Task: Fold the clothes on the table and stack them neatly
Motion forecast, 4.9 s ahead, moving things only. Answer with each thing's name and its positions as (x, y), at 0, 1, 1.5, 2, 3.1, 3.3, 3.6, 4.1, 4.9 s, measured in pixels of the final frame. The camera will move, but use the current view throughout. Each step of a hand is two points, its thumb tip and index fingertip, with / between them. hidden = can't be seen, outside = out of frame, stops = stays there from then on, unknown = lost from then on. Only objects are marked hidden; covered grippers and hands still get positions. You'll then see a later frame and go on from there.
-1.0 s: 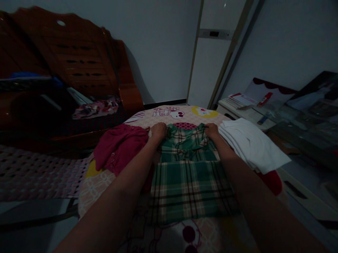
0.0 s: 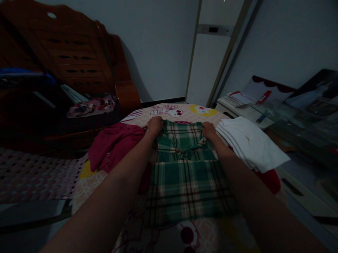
left hand: (162, 122)/(161, 121) (155, 133)/(157, 133) (157, 141)/(153, 143) (168, 127)/(170, 120) unknown
right hand: (203, 128)/(201, 126) (192, 154)/(187, 153) (182, 153)/(180, 148) (184, 154)/(180, 148) (185, 154)/(182, 151) (185, 153)/(182, 151) (184, 155)/(181, 149) (183, 155)/(180, 148) (185, 156)/(180, 153)

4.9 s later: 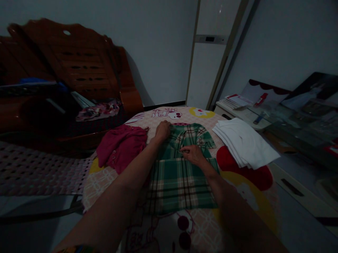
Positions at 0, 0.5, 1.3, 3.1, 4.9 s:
left hand: (168, 128)/(171, 127) (184, 132)/(182, 130) (181, 128)/(181, 129) unknown
right hand: (183, 155)/(179, 152) (184, 155)/(179, 154) (183, 156)/(178, 153) (210, 129)/(207, 128) (202, 126)/(203, 125)

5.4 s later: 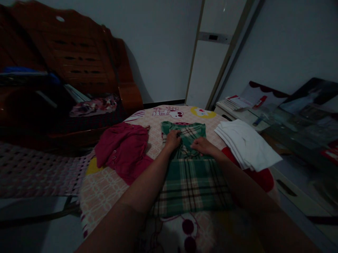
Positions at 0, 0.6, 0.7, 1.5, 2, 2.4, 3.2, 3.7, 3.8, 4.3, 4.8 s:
green plaid shirt: (190, 168) (188, 167) (188, 167) (188, 166) (189, 157) (187, 148) stops
left hand: (179, 138)/(181, 132) (179, 143)/(179, 145) (179, 156)/(179, 155) (177, 164)/(176, 161) (178, 134)/(178, 132) (174, 124)/(175, 122) (177, 141)/(177, 133) (162, 151)/(158, 159) (164, 156)/(158, 165) (166, 156)/(160, 159) (167, 162)/(169, 148)
right hand: (190, 146)/(193, 150) (201, 161)/(198, 158) (201, 164)/(198, 158) (198, 165)/(199, 162) (202, 138)/(201, 136) (196, 125)/(196, 123) (201, 138)/(198, 134) unknown

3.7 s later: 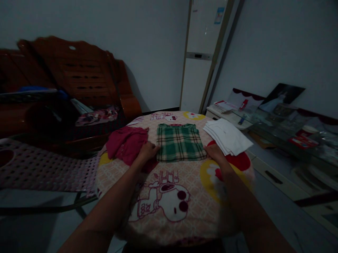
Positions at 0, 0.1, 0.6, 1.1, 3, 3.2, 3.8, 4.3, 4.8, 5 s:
left hand: (159, 146)/(156, 153) (161, 149)/(156, 157) (162, 147)/(157, 151) (163, 153)/(165, 142) (191, 156)/(193, 148) (192, 156)/(194, 147) (190, 151)/(189, 141) (169, 137)/(169, 134) (159, 130)/(158, 127) (161, 130)/(159, 129)

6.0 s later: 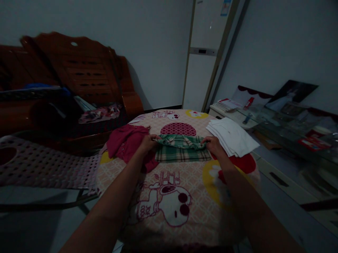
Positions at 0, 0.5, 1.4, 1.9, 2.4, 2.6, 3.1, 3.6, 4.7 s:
left hand: (163, 142)/(161, 141) (156, 144)/(160, 144) (159, 136)/(159, 138) (160, 135)/(160, 138) (160, 135)/(159, 136) (160, 136)/(160, 137) (163, 137)/(160, 139) (164, 139)/(160, 140) (167, 141)/(166, 142)
right hand: (208, 144)/(201, 143) (210, 145)/(204, 145) (200, 146)/(197, 146) (201, 146)/(198, 146) (202, 145)/(199, 145) (207, 142)/(205, 142) (200, 139)/(199, 138) (201, 141)/(201, 140) (207, 139)/(208, 141)

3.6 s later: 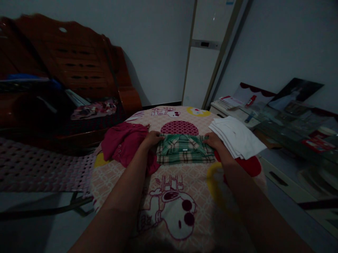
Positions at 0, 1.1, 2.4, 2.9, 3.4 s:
green plaid shirt: (185, 149) (188, 148) (241, 134) stops
left hand: (164, 138)/(160, 140) (168, 141)/(167, 142) (188, 141)/(189, 139) (141, 133)/(140, 130) (153, 136)/(152, 137)
right hand: (204, 141)/(204, 140) (211, 140)/(211, 142) (219, 135)/(217, 136) (201, 143)/(199, 145) (200, 143)/(199, 144)

